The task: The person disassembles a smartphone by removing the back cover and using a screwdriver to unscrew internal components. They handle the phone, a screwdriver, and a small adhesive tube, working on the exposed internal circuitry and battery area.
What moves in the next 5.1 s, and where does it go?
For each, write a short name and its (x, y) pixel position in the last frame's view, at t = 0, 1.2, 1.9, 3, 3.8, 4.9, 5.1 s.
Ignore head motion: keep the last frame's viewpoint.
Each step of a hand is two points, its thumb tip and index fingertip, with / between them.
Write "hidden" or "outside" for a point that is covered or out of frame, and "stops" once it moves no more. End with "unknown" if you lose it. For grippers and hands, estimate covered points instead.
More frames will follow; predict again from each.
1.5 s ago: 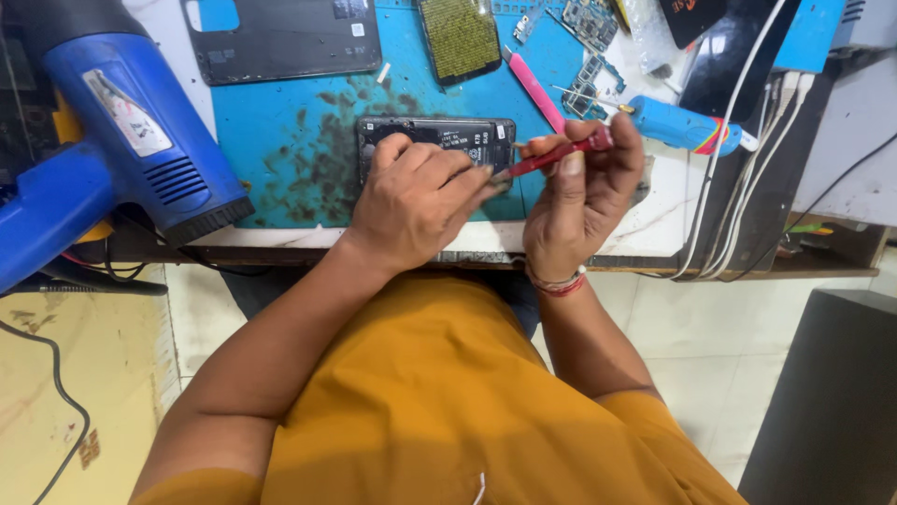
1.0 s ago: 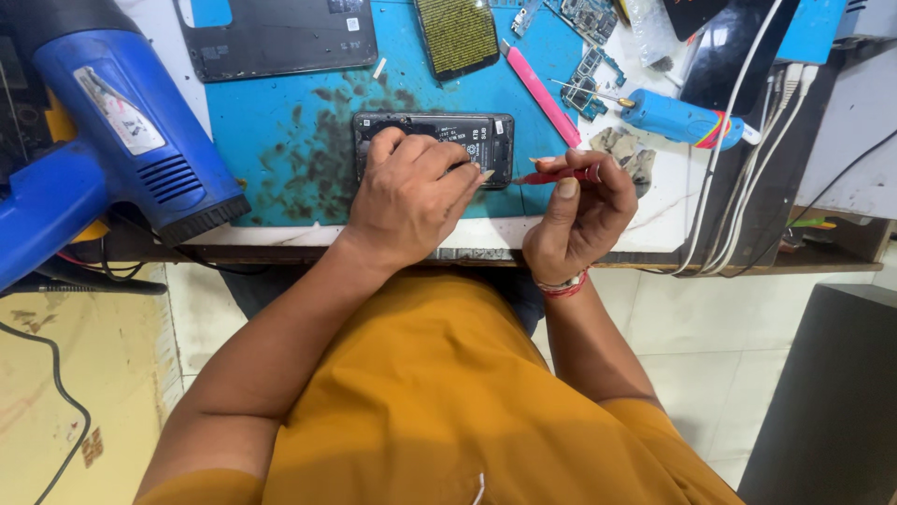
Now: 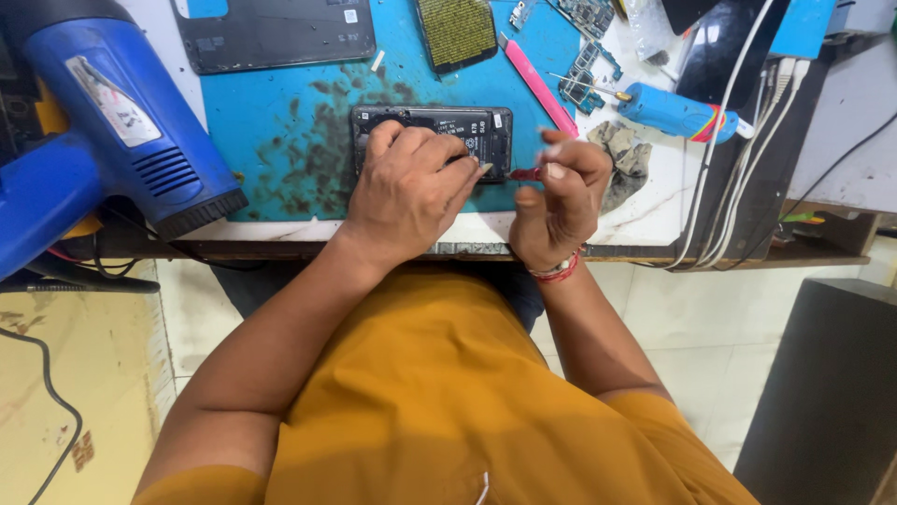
red precision screwdriver: (533, 173) (567, 155) (555, 172) (524, 184) (553, 166) (575, 169) (545, 174)
left hand: (478, 175)/(472, 168) (486, 192)/(485, 170) (364, 56)/(339, 63) (475, 193)/(475, 170) (485, 204)/(466, 197) (484, 211)/(467, 208) (491, 224)/(456, 217)
right hand: (544, 178)/(552, 165) (594, 162)/(636, 134) (555, 180)/(602, 154) (528, 192)/(555, 191) (579, 162)/(613, 133) (588, 173)/(630, 150) (562, 179)/(601, 159)

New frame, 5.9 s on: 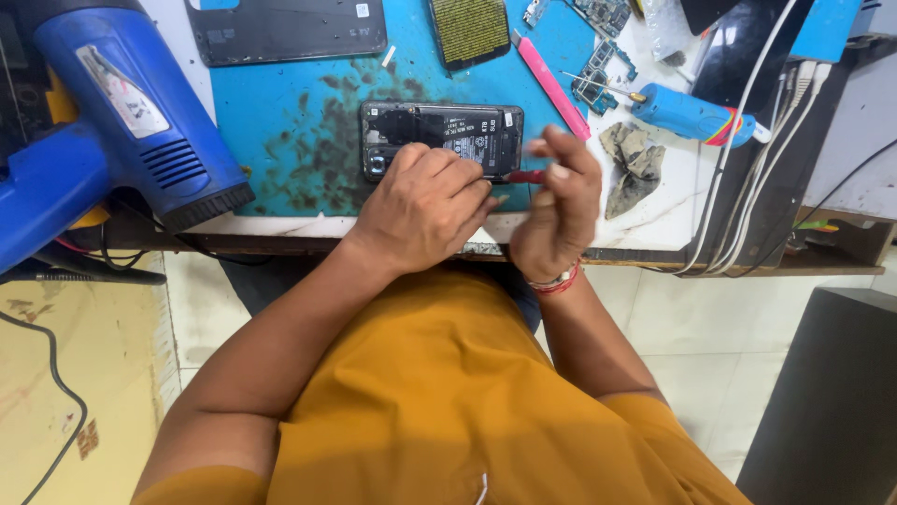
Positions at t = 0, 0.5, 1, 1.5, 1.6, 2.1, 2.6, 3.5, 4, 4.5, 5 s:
red precision screwdriver: (527, 177) (539, 172) (544, 170) (567, 168) (576, 161) (540, 161) (516, 140) (541, 137) (547, 130) (556, 145) (614, 150)
left hand: (492, 204)/(481, 193) (494, 203)/(482, 191) (493, 203)/(483, 191) (497, 202)/(487, 179) (495, 196)/(486, 182) (496, 199)/(475, 196) (494, 199)/(475, 195) (493, 199)/(472, 194) (492, 199)/(474, 194) (489, 191)/(486, 175) (458, 129)/(438, 128)
right hand: (538, 186)/(547, 168) (554, 180)/(565, 157) (553, 174)/(567, 151) (583, 178)/(628, 148) (588, 172)/(633, 143) (534, 166)/(566, 154) (534, 152)/(545, 136) (561, 143)/(570, 109) (558, 144)/(567, 111) (581, 144)/(612, 113) (625, 147)/(678, 119)

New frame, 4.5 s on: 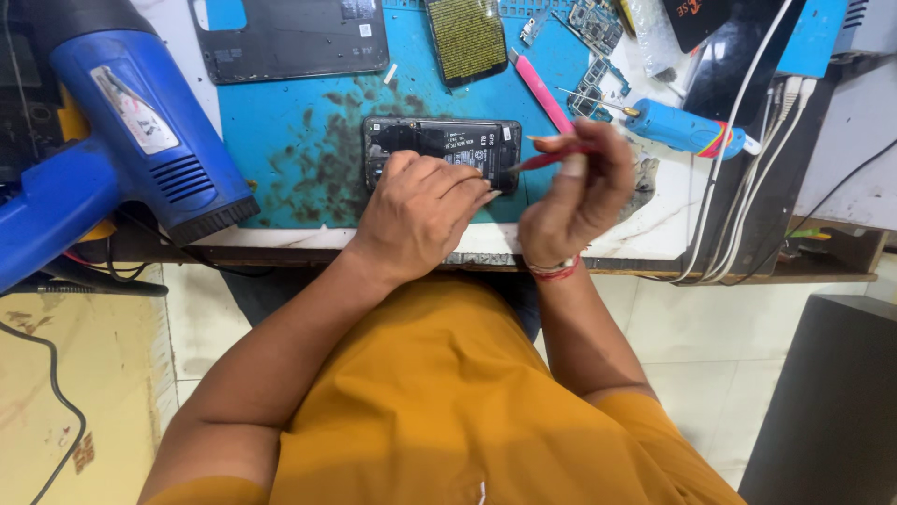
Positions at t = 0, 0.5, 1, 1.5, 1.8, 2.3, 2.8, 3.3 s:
red precision screwdriver: (549, 157) (606, 161) (609, 106) stops
smartphone with exposed battery: (442, 154) (442, 154) (442, 154) (442, 154) (442, 154) (442, 154) (434, 156) (419, 158)
light blue rotary glue remover tool: (685, 129) (685, 129) (685, 129) (685, 129) (685, 129) (685, 129) (683, 114) (757, 117)
left hand: (486, 202)/(484, 186) (455, 142)/(437, 141) (469, 197)/(463, 106) (467, 196)/(461, 118) (461, 197)/(457, 119) (466, 196)/(457, 121) (464, 191)/(438, 124) (513, 170)/(504, 158)
right hand: (575, 156)/(604, 126) (617, 157)/(667, 131) (557, 139)/(568, 123) (533, 184)/(529, 177) (562, 158)/(571, 155) (542, 169)/(549, 163) (672, 138)/(698, 102) (724, 138)/(782, 110)

